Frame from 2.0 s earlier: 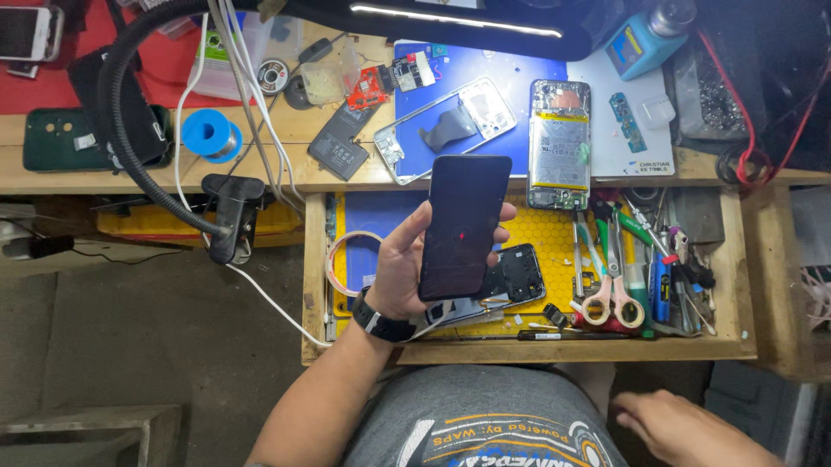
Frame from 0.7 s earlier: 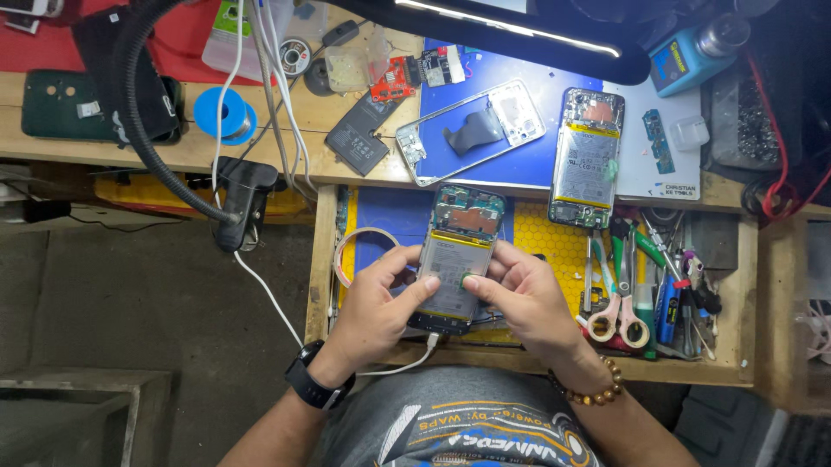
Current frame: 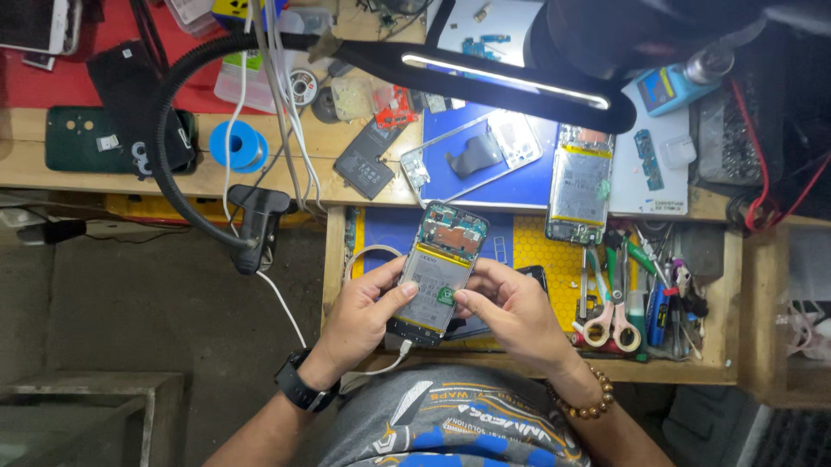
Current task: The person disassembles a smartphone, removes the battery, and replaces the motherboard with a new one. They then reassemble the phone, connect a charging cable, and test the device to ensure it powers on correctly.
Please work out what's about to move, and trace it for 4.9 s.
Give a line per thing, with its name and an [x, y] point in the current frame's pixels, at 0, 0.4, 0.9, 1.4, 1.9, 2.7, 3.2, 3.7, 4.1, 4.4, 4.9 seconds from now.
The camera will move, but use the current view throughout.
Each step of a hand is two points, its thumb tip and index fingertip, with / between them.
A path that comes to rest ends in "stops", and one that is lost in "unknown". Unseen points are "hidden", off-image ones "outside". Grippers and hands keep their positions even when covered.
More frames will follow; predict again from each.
opened smartphone with green battery sticker: [438, 272] [430, 272] [439, 278] [438, 271] [444, 262] [557, 228] [594, 284] [602, 306] [547, 340] [508, 319] [528, 299]
white charging cable: [287, 311] [287, 311] [287, 311] [281, 330] [273, 331] [222, 281] [314, 257] [314, 257] hidden hidden hidden
black and grey phone back housing: [478, 318] [478, 318] [478, 318] [478, 318] [478, 318] [478, 318] [478, 318] [489, 308] [497, 292] [476, 286] [501, 293]
bubble wrap sheet: hidden hidden hidden hidden hidden [411, 317] [411, 317] [427, 335] [467, 340] [465, 336] [505, 362]
left hand: [413, 285]/[428, 257] [407, 288]/[420, 259] [425, 307]/[420, 267] [418, 345]/[392, 341] [400, 329]/[394, 327] [276, 309]/[280, 298] [393, 315]/[391, 303] [454, 305]/[437, 295] [468, 302]/[459, 291] [467, 297]/[463, 274] [506, 310]/[508, 271]
right hand: [461, 297]/[451, 273] [456, 290]/[444, 268] [453, 283]/[439, 259] [457, 272]/[448, 248] [461, 268]/[453, 249] [574, 243]/[569, 226] [622, 285]/[608, 266] [631, 307]/[613, 289] [571, 331]/[553, 316] [528, 315]/[513, 306] [536, 294]/[544, 274]

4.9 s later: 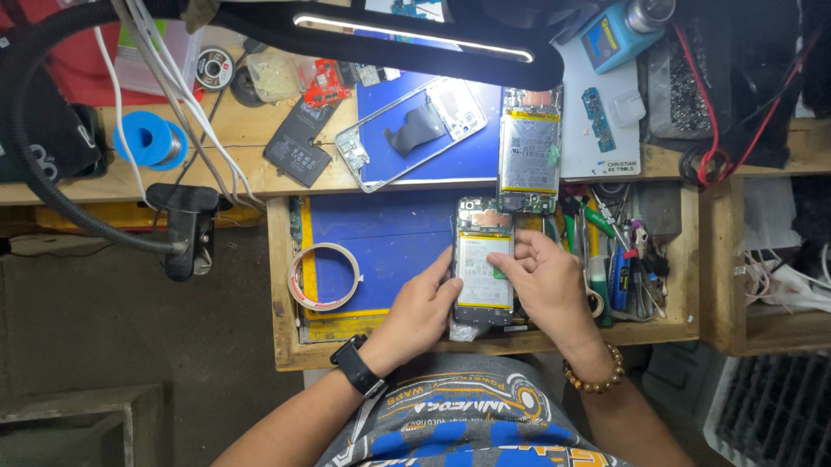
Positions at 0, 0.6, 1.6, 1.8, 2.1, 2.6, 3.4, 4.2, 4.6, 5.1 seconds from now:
opened smartphone with green battery sticker: [484, 262] [502, 263] [490, 256] stops
black and grey phone back housing: [457, 259] [476, 254] hidden hidden hidden hidden hidden hidden hidden hidden
bubble wrap sheet: [466, 328] [482, 318] [459, 299] stops
silver phone midframe: [412, 134] [412, 134] [379, 130] [347, 127] [311, 77] [385, 52] [362, 16] [349, 6] stops
small teal circuit board: [597, 119] [597, 119] [597, 119] [597, 119] [597, 119] [597, 119] [597, 119] [588, 105] [603, 111] [403, 134]
left hand: [462, 276]/[462, 235] [480, 270]/[477, 235] [355, 291]/[321, 239] [354, 289]/[319, 239] [349, 289]/[320, 240] [349, 287]/[319, 238] [358, 289]/[325, 240] [359, 293]/[325, 239] [354, 292]/[323, 243] [348, 295]/[320, 241]
right hand: [492, 256]/[500, 235] [500, 255]/[503, 244] [423, 159]/[425, 157] [401, 156]/[396, 154] [369, 132]/[371, 133] [421, 95]/[425, 98] [400, 57]/[390, 38] [589, 131]/[604, 123] [616, 133]/[618, 134] [424, 150]/[429, 144]

